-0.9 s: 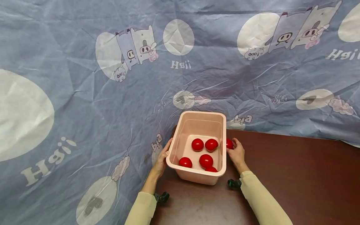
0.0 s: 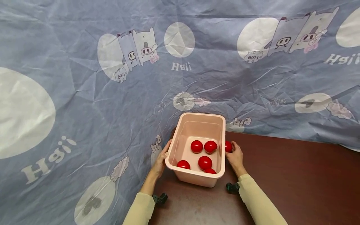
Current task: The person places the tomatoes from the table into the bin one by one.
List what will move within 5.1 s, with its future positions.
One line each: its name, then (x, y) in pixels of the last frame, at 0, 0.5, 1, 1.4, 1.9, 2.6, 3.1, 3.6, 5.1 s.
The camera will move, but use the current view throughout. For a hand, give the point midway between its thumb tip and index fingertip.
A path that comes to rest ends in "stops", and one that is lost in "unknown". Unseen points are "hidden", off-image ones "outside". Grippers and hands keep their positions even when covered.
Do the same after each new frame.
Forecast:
red tomato: (228, 147) (228, 147) (228, 147) (228, 147) (231, 142) (235, 132) (221, 132) (212, 136) (204, 153)
right hand: (232, 146) (233, 147) (233, 147) (232, 146) (236, 142) (241, 132) (227, 132) (216, 136) (231, 142)

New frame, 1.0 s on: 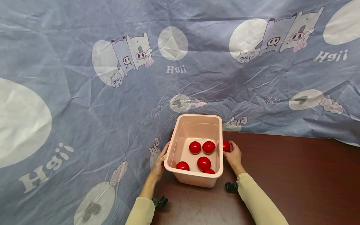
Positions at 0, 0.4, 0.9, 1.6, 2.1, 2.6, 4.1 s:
red tomato: (226, 146) (226, 146) (228, 141) (231, 132) (217, 132) (208, 136) (201, 153)
right hand: (230, 146) (230, 146) (233, 141) (237, 131) (223, 131) (213, 135) (227, 141)

